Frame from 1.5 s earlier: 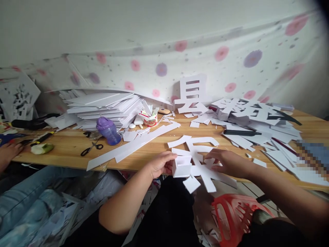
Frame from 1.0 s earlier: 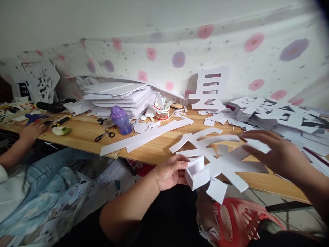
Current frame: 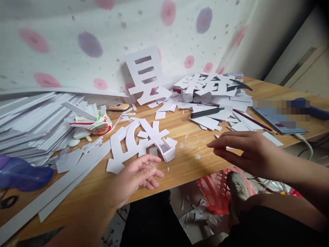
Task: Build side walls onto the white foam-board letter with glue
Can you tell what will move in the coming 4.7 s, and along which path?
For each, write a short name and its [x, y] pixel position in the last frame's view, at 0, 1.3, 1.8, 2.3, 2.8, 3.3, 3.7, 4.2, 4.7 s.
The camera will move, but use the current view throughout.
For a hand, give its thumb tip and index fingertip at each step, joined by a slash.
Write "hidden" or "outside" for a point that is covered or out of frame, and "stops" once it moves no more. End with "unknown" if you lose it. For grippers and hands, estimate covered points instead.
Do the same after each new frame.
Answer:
white foam-board letter with partial side walls: [142, 143] [161, 137] [163, 141] [165, 139] [161, 142] [155, 146] [146, 147] [152, 148] [161, 139]
left hand: [156, 163]/[159, 161] [160, 178]/[148, 175] [157, 174]/[150, 167] [153, 172]/[158, 155] [150, 167]/[152, 149] [128, 151]/[132, 138] [114, 154]/[122, 138] [118, 149]/[127, 144] [145, 152]/[142, 155]
right hand: [218, 154]/[208, 151] [171, 180]/[177, 184] [180, 171]/[179, 171] [190, 166]/[187, 164] [209, 153]/[203, 147] [188, 158]/[181, 143] [185, 159]/[177, 146] [185, 155]/[178, 148] [210, 114]/[205, 113]

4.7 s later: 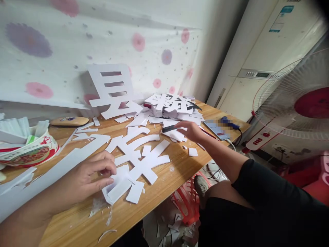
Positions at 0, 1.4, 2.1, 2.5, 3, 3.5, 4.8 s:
white foam-board letter with partial side walls: [135, 159] [130, 169] [125, 168] [125, 168] [126, 170] stops
black utility knife: [172, 127] [162, 134] [141, 180] [141, 182] [144, 187] [142, 192] [140, 188]
left hand: [115, 179]/[111, 183] [116, 193]/[128, 184] [116, 192]/[127, 186] [116, 194]/[127, 188] [117, 194]/[128, 185] stops
right hand: [177, 130]/[173, 129] [159, 149]/[156, 130] [135, 184]/[145, 177] [139, 185]/[146, 179] [138, 189]/[147, 184] [140, 191]/[147, 188] [143, 186]/[147, 185]

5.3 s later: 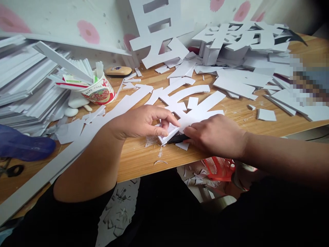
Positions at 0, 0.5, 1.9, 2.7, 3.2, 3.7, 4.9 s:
black utility knife: [180, 138] [180, 139] [238, 122] [241, 117] [240, 114] [236, 102] [253, 89]
left hand: [167, 132]/[178, 128] [167, 131]/[178, 127] [159, 145]/[157, 152] [161, 142]/[158, 148] [157, 147]/[157, 151] [147, 169]/[141, 179] [159, 146]/[155, 134]
right hand: [190, 138]/[193, 136] [191, 139]/[194, 138] [233, 124]/[228, 119] [235, 120]/[228, 115] [232, 117]/[230, 114] [231, 106]/[233, 103] [251, 92]/[258, 88]

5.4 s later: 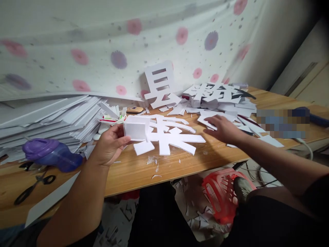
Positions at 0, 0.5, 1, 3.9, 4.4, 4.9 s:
white foam-board letter with partial side walls: [163, 134] [178, 140] [186, 139] [186, 139] [186, 139] [188, 141]
left hand: [133, 137]/[132, 124] [148, 137]/[150, 129] [136, 105]/[137, 106] [117, 170]/[122, 167] unknown
right hand: [205, 129]/[205, 121] [206, 146]/[209, 148] [196, 152]/[191, 151] unknown

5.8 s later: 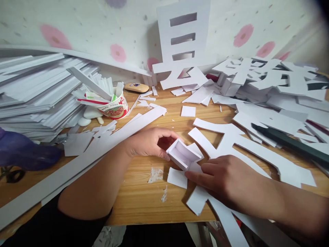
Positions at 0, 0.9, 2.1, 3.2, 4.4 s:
white foam-board letter with partial side walls: [226, 168] [216, 178] [236, 190] [230, 177] [227, 178]
black utility knife: [292, 143] [292, 143] [228, 156] [222, 136] [203, 148]
left hand: [172, 161]/[182, 144] [169, 163]/[179, 147] [177, 150]/[178, 137] [175, 152]/[168, 144] [176, 155]/[174, 144]

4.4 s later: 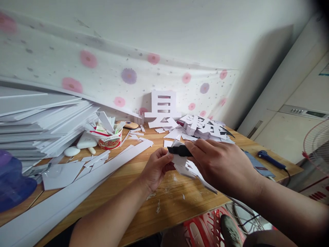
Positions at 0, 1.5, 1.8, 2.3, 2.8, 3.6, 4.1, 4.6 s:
white foam-board letter with partial side walls: [194, 172] [201, 172] [197, 172] [203, 172] [201, 174] [203, 173] [202, 173] [205, 178]
black utility knife: [183, 151] [196, 141] [184, 149] [205, 127] [187, 148] [213, 119] [182, 135] [181, 142]
right hand: [196, 155]/[189, 148] [204, 145]/[202, 138] [197, 152]/[192, 149] [208, 136]/[206, 129] [198, 151]/[194, 146] [213, 126]/[211, 119] [180, 145]/[183, 146] [182, 146]/[182, 147]

